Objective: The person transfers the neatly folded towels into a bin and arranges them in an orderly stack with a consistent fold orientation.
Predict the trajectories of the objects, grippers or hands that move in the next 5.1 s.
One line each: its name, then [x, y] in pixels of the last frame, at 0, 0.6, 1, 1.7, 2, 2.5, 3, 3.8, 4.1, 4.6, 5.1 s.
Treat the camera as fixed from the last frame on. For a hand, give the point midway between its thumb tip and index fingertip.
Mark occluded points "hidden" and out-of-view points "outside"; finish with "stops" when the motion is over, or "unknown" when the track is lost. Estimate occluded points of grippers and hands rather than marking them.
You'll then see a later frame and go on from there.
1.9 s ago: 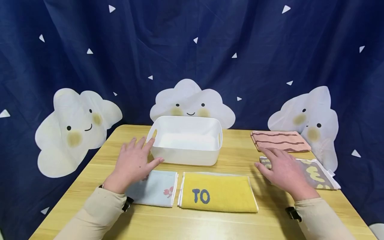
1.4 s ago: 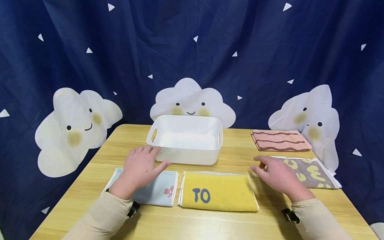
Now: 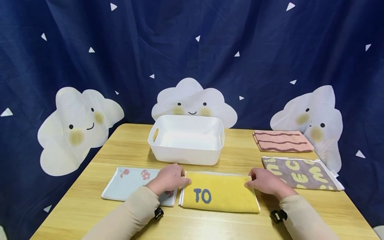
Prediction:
yellow towel with blue letters: [219, 192] [219, 192] [219, 193] [215, 178] [210, 169] [199, 151] [191, 135] [187, 130] [187, 132] [187, 141] [187, 141]
left hand: [184, 184] [185, 186] [185, 187] [180, 173] [173, 163] [161, 146] [153, 129] [155, 124] [157, 128] stops
right hand: [248, 184] [248, 186] [250, 185] [249, 171] [246, 161] [237, 142] [224, 125] [216, 124] [216, 126] stops

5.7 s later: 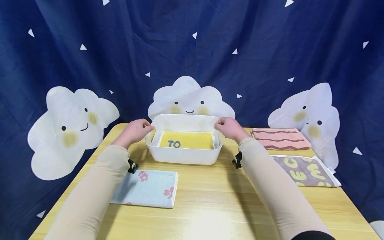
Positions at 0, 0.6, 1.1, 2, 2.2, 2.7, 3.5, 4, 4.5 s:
light blue floral towel: [141, 187] [141, 187] [141, 187] [143, 187] [150, 187] [172, 188] [190, 187] stops
left hand: [150, 128] [143, 131] [142, 146] [156, 183] [162, 183] [184, 183] [199, 180] [181, 168] [165, 170]
right hand: [214, 126] [222, 127] [219, 132] [219, 132] [219, 132] [219, 132] [220, 132] [222, 148] [222, 166]

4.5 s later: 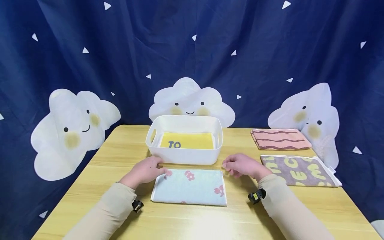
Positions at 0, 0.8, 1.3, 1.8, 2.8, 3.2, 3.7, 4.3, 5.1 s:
light blue floral towel: [190, 187] [189, 187] [189, 187] [192, 182] [186, 128] [185, 126] [184, 133] [186, 141] [186, 141]
left hand: [165, 170] [163, 176] [160, 179] [160, 176] [150, 123] [152, 121] [152, 128] [158, 126] [154, 125]
right hand: [222, 167] [220, 178] [223, 180] [224, 173] [221, 122] [215, 118] [212, 126] stops

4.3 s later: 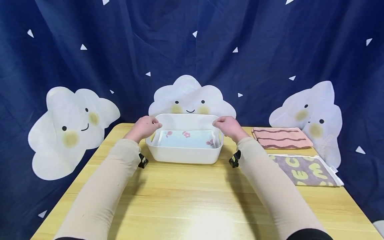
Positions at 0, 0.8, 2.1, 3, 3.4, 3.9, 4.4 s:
gray towel with yellow letters: [301, 170] [301, 170] [301, 170] [299, 170] [298, 170] [291, 171] [279, 173]
left hand: [158, 125] [153, 124] [151, 126] stops
right hand: [213, 124] [214, 123] [255, 143] [281, 165] [279, 166] [271, 167] [259, 170]

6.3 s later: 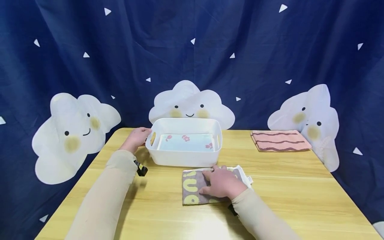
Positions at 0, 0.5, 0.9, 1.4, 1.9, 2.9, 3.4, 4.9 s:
gray towel with yellow letters: [217, 185] [216, 185] [216, 185] [216, 185] [216, 186] [214, 184] [212, 174] [184, 134]
left hand: [149, 130] [148, 133] [164, 158] [178, 183] [182, 190] [178, 186] [171, 176] [152, 134]
right hand: [201, 183] [233, 166] [245, 178] [243, 182] [242, 184] [245, 179] [246, 168] [216, 132]

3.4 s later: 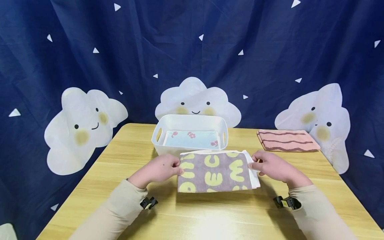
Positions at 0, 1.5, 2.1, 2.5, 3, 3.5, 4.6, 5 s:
gray towel with yellow letters: [217, 172] [190, 131] [189, 130] [189, 132] [191, 138] stops
left hand: [177, 172] [159, 130] [159, 129] [160, 129] [160, 128] [156, 127] stops
right hand: [251, 167] [223, 130] [219, 128] [219, 128] [219, 129] [222, 126] [275, 135] [276, 140]

